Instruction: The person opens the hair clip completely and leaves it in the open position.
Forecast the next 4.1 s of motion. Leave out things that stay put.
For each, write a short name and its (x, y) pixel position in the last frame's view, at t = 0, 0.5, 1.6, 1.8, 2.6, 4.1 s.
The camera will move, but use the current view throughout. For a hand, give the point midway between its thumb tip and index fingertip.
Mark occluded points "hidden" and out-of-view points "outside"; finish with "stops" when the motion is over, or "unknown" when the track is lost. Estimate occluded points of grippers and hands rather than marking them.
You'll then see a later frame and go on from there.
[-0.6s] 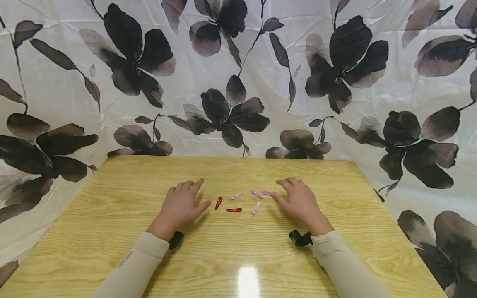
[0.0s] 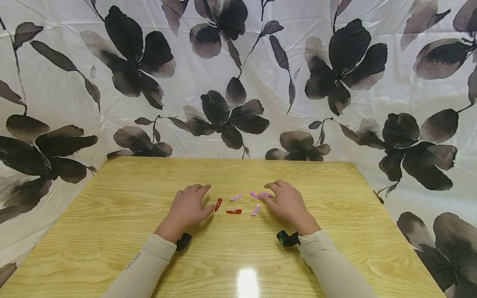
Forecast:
left hand: (206, 194) (213, 199) (218, 204) (218, 206) (219, 212) (221, 207)
right hand: (254, 191) (246, 192) (236, 201) (234, 203) (232, 210) (233, 207)

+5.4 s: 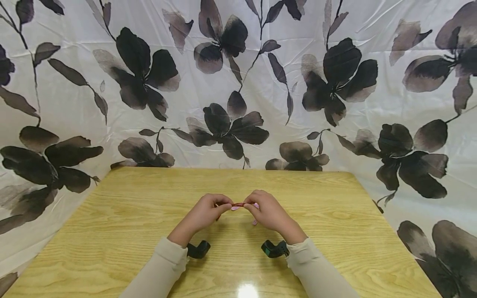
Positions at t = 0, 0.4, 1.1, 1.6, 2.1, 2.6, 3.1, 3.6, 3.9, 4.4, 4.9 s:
red snap hair clip: (238, 204) (238, 204) (237, 204) (237, 206) (237, 207) (237, 208) (237, 213) (236, 217) (235, 219) (235, 224) (235, 229)
left hand: (227, 205) (228, 204) (227, 203) (227, 205) (227, 205) (227, 206) (226, 210) (225, 215) (225, 218) (224, 222) (224, 227)
right hand: (237, 206) (237, 205) (236, 205) (237, 206) (236, 207) (237, 208) (236, 212) (234, 216) (233, 218) (233, 222) (233, 226)

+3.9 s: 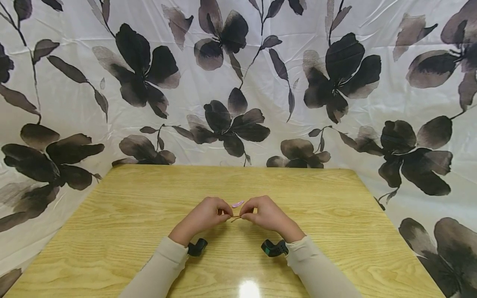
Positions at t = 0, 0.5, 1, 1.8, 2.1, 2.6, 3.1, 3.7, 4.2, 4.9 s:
red snap hair clip: (236, 217) (236, 221) (235, 227) stops
left hand: (226, 215) (225, 220) (225, 225) (225, 226) (225, 226) (225, 226) (232, 222) (242, 214) (247, 218) (247, 219)
right hand: (234, 216) (234, 220) (234, 224) (233, 225) (233, 225) (234, 224) (238, 216) (245, 206) (250, 208) (253, 212)

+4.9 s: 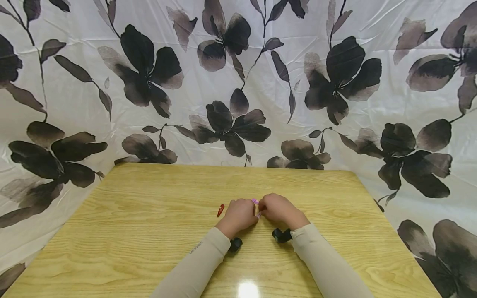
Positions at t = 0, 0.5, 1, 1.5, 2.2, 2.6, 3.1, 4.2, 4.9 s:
light pink snap hair clip: (259, 214) (259, 212) (257, 205) (252, 199) (243, 196) (240, 197) (238, 198) (236, 200) (236, 202)
left hand: (247, 218) (244, 213) (243, 203) (241, 197) (232, 195) (229, 196) (228, 196) (226, 200) (226, 200)
right hand: (253, 211) (254, 211) (253, 205) (249, 201) (240, 198) (237, 198) (234, 198) stops

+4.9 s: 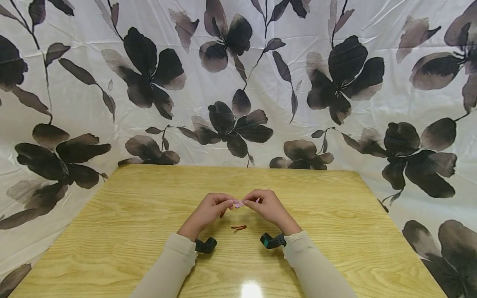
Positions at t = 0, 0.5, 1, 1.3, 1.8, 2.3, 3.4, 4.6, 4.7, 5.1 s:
light pink snap hair clip: (238, 202) (238, 205) (238, 209) (238, 212) (238, 217) stops
left hand: (229, 201) (227, 204) (227, 209) (227, 210) (227, 215) (228, 218) (228, 218) (229, 202) stops
right hand: (236, 201) (236, 203) (236, 208) (235, 211) (235, 214) (235, 217) (236, 217) (238, 201) stops

